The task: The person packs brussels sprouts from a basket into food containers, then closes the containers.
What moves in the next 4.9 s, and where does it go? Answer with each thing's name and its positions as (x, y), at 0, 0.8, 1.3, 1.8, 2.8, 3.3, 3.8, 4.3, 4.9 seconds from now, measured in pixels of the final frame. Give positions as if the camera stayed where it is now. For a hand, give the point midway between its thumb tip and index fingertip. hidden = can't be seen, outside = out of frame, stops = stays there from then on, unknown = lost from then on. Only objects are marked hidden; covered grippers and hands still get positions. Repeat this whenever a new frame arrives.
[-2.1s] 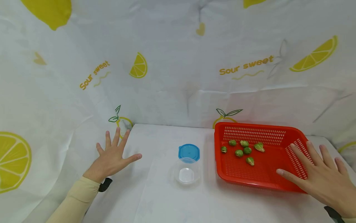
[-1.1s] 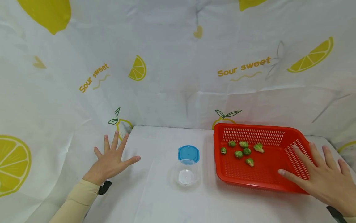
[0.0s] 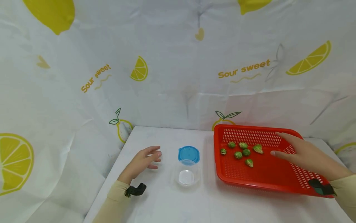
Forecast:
pale leafy brussels sprout: (258, 149) (258, 149) (258, 149) (256, 148) (257, 148) (258, 148) (241, 149) (205, 156) (182, 169)
left hand: (164, 151) (179, 164) stops
right hand: (281, 145) (270, 147) (267, 150) (264, 150) (265, 150) (266, 150) (247, 151) (211, 158) (187, 171)

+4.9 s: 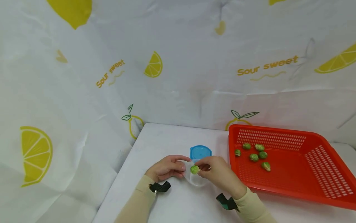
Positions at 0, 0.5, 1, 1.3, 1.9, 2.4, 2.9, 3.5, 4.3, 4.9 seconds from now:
pale leafy brussels sprout: (195, 170) (193, 174) (193, 176) stops
right hand: (200, 172) (198, 177) (198, 178) (198, 178) (202, 177) (240, 160) (272, 159) (273, 164) (270, 166) (274, 161)

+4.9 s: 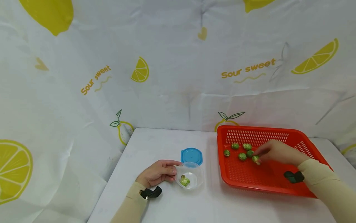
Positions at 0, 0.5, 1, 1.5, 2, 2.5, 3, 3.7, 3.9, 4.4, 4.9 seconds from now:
oval light green brussels sprout: (256, 160) (249, 157) (222, 158) (194, 164) (187, 169) (186, 169) (189, 175) stops
right hand: (260, 159) (253, 157) (225, 158) (198, 165) (190, 170) (190, 171) (191, 169) (228, 148) (246, 147) (260, 150) (258, 153)

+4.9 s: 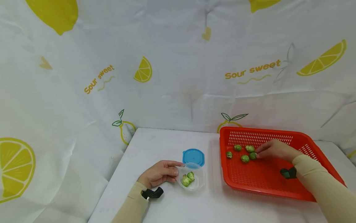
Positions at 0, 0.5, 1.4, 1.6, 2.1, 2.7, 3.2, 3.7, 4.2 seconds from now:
dark green brussels sprout: (253, 155) (253, 156) (256, 155) (257, 154) (243, 154) (209, 163) (194, 172) (190, 176) (189, 178)
right hand: (261, 155) (260, 156) (263, 155) (263, 154) (249, 155) (215, 162) (200, 173) (195, 178) (195, 180)

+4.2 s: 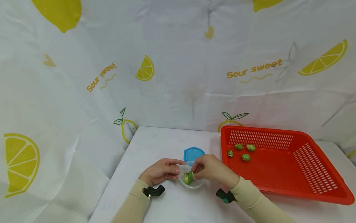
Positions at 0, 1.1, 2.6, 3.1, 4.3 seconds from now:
dark green brussels sprout: (191, 176) (195, 182) stops
right hand: (197, 178) (219, 154) (260, 148) (257, 149) (257, 146)

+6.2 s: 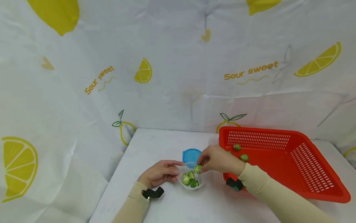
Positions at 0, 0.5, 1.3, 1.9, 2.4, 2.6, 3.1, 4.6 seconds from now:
right hand: (202, 170) (207, 162) (252, 150) (252, 155) (250, 157) (249, 157) (250, 157) (249, 153)

